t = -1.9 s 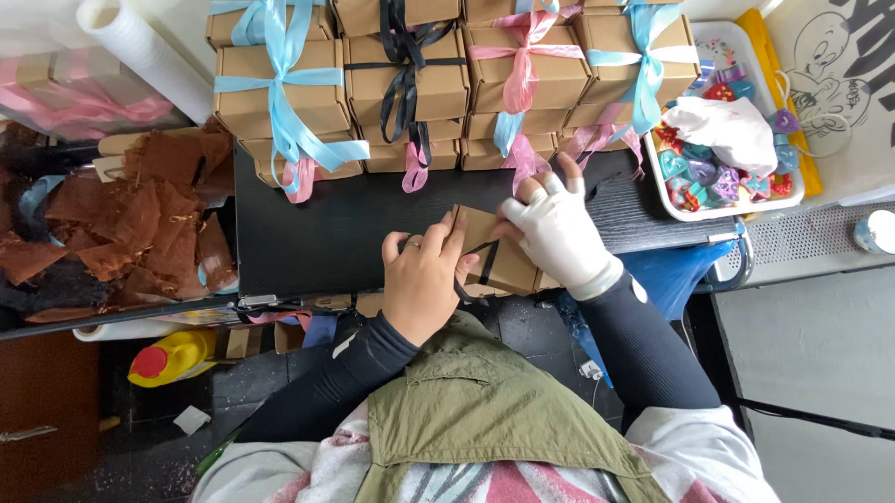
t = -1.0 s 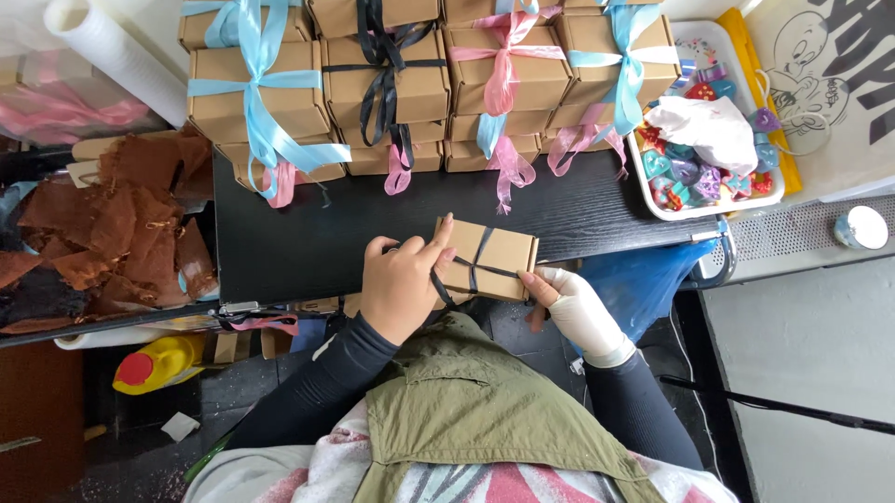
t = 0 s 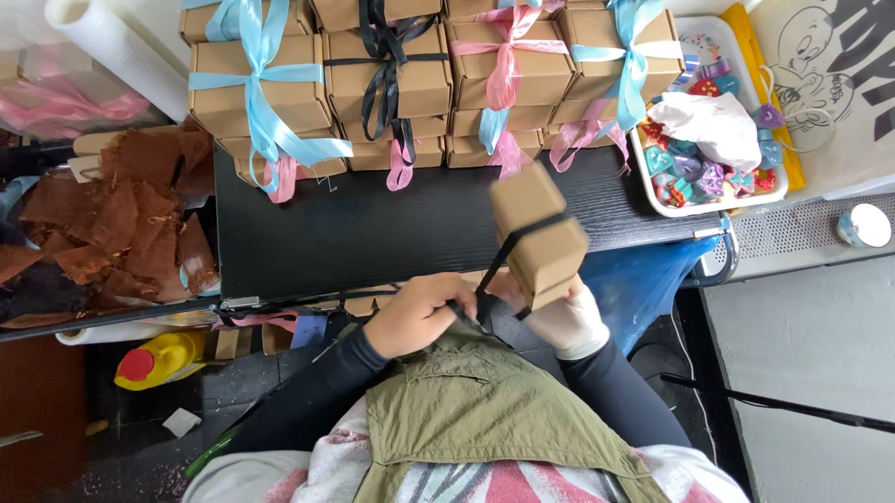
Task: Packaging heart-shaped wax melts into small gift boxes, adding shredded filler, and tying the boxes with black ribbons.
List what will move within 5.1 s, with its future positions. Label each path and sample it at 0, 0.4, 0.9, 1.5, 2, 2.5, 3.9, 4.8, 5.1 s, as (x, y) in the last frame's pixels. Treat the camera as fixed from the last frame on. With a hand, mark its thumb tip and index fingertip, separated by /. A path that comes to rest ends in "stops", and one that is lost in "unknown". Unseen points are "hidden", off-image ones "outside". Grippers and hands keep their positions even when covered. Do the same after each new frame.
small closed cardboard gift box: (538, 233) (514, 217) (460, 251) (450, 240) (445, 237) (445, 237) (455, 246) (459, 239) (458, 236)
black ribbon: (512, 240) (509, 224) (452, 270) (446, 240) (473, 236) (475, 243) (454, 244) (460, 233) (461, 232)
left hand: (451, 310)/(465, 312) (471, 317)/(492, 309) (431, 269)/(423, 230) (431, 246)/(388, 195) (484, 299)/(470, 270) (486, 307)/(468, 253) (452, 250)/(442, 241) (461, 241)/(449, 241) (459, 239)/(450, 240)
right hand: (567, 274)/(514, 250) (559, 248)/(525, 240) (504, 273)/(486, 262) (488, 225)/(487, 239) (495, 210)/(480, 233) (493, 213)/(480, 240) (488, 232)/(472, 244) (466, 267)/(473, 241) (470, 256)/(475, 240)

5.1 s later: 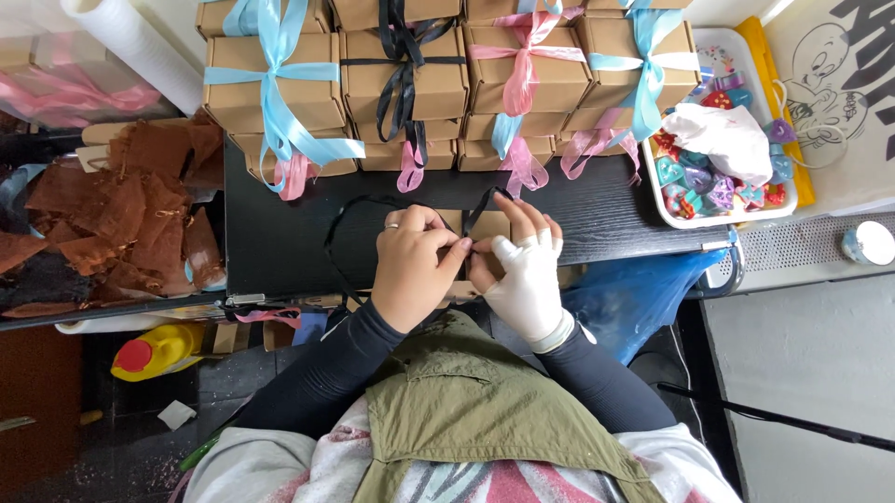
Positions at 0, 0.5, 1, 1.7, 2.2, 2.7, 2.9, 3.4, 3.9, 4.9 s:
small closed cardboard gift box: (466, 242) (472, 239) (485, 240) (474, 241) (480, 246) (486, 244) (485, 244) (484, 245) (475, 249) (475, 249)
left hand: (466, 245)/(457, 245) (466, 239)/(457, 241) (497, 266)/(464, 230) (447, 254)/(419, 260) (421, 245)/(397, 255) (409, 302)/(413, 307) (451, 316)/(461, 303) (468, 237)/(500, 213) (464, 237)/(448, 232) (462, 242)/(477, 226)
right hand: (476, 262)/(482, 246) (688, 358)/(670, 363) (531, 256)/(527, 250) (493, 252)/(515, 239) (518, 241)/(507, 231) (524, 264)/(479, 237) (526, 264)/(480, 235) (524, 257)/(483, 239) (512, 233)/(516, 223) (472, 283)/(484, 283)

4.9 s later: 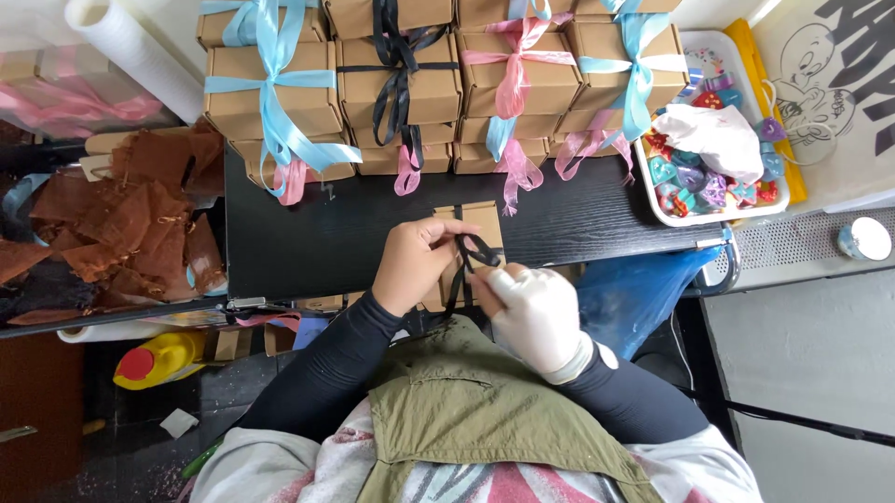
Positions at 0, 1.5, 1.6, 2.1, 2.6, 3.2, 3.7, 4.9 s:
small closed cardboard gift box: (466, 254) (470, 251) (469, 250) (477, 254) (481, 254) (457, 248) (300, 52) hidden
black ribbon: (467, 249) (467, 242) (467, 243) (474, 247) (478, 249) (450, 238) (295, 37) hidden
left hand: (461, 242)/(476, 227) (397, 231)/(372, 220) (397, 237)/(370, 227) (412, 251)/(397, 248) (445, 288)/(430, 209) (477, 323)/(436, 212) (353, 81)/(234, 23) (275, 251)/(267, 242)
right hand: (471, 282)/(483, 282) (530, 251)/(529, 241) (533, 249)/(532, 245) (558, 228)/(548, 236) (548, 245)/(554, 220) (548, 255)/(550, 224) (521, 264)/(523, 249) (445, 301)/(440, 301)

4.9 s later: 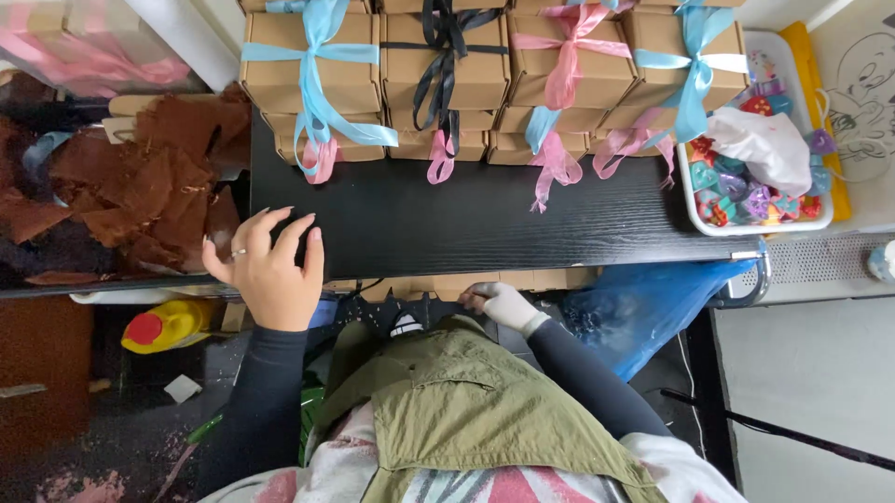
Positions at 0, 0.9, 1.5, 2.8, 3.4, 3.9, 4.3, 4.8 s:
open cardboard gift box: hidden hidden (478, 291) (478, 317) (539, 307) (602, 331) (598, 304) (491, 206)
left hand: (316, 230)/(309, 220) (325, 236)/(318, 221) (323, 230)/(319, 218) (446, 309)/(439, 306) (353, 348)/(340, 340) (526, 402)/(525, 378) (540, 372)/(563, 371) (480, 279)/(455, 202)
right hand: (468, 298)/(462, 298) (466, 261)/(461, 267) (498, 286)/(494, 287) (525, 323)/(499, 316) (589, 312)/(572, 307) (664, 351)/(626, 317) (650, 351)/(615, 307) (617, 307)/(585, 295)

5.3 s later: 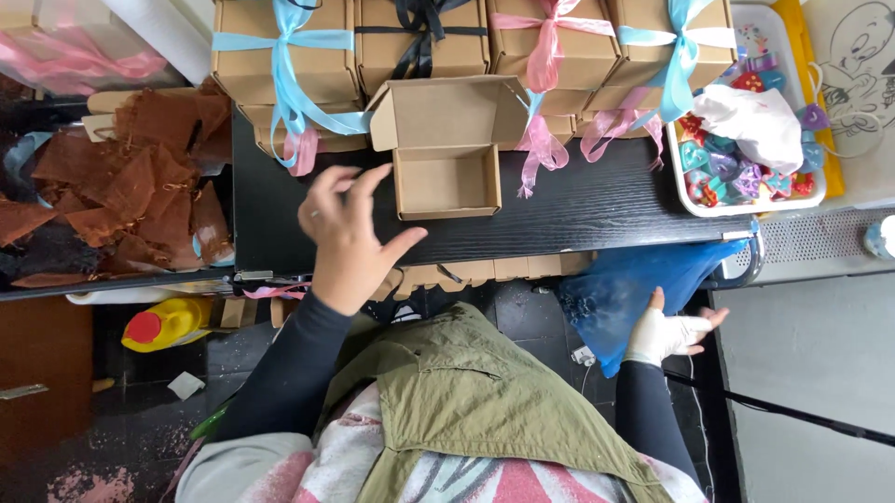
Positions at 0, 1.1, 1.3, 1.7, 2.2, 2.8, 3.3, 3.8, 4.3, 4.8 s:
clump of dark shredded paper filler: hidden hidden hidden (535, 289) (581, 288) (655, 278) (619, 286) (546, 295) (613, 287) (635, 292)
blue plastic bag: (629, 293) (634, 281) (632, 282) (632, 283) (654, 278) (610, 287) (657, 278) (645, 279) (624, 281) (629, 283)
left hand: (423, 238)/(386, 171) (523, 306)/(529, 292) (522, 305)/(530, 289) (530, 311)/(527, 268) (527, 309)/(525, 292) (521, 307)/(518, 301) (538, 322)/(552, 272) (534, 305)/(540, 289) (526, 294)/(523, 303) (518, 302)/(537, 269)
right hand: (659, 289)/(726, 309) (530, 301)/(528, 292) (538, 297)/(538, 279) (538, 303)/(534, 279) (600, 277)/(586, 265) (681, 266)/(652, 265) (634, 262)/(621, 267) (569, 294)/(565, 277) (623, 294)/(614, 280) (672, 299)/(644, 280)

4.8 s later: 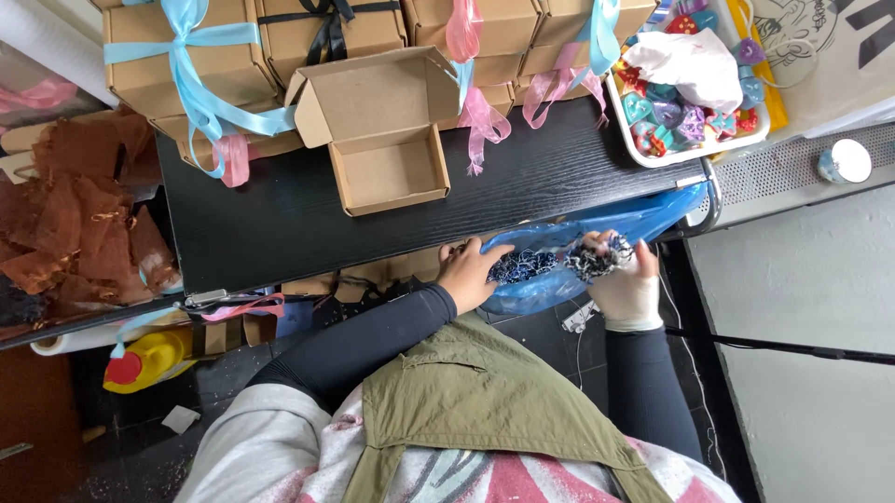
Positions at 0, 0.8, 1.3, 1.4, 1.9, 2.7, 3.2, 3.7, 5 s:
open cardboard gift box: (383, 140) (383, 140) (383, 140) (383, 140) (383, 140) (407, 160) (415, 185) (410, 181) (421, 180)
clump of dark shredded paper filler: (601, 256) (512, 289) (450, 237) (437, 225) (401, 274) (422, 204) (445, 215) (417, 221) (430, 222)
blue plastic bag: (580, 249) (569, 269) stops
left hand: (494, 283)/(508, 247) (496, 252)/(520, 267) (427, 189)/(473, 181) (432, 205)/(467, 192) (368, 218)/(422, 180) (430, 186)/(425, 179) (444, 265)/(415, 231) (432, 276)/(398, 247) (429, 272)/(400, 253)
right hand: (637, 256)/(608, 241) (549, 276)/(524, 281) (403, 320)/(400, 244) (390, 327)/(391, 260) (412, 268)/(396, 236) (452, 239)/(453, 211) (483, 254)/(478, 231) (445, 300)/(431, 236) (455, 281)/(457, 241)

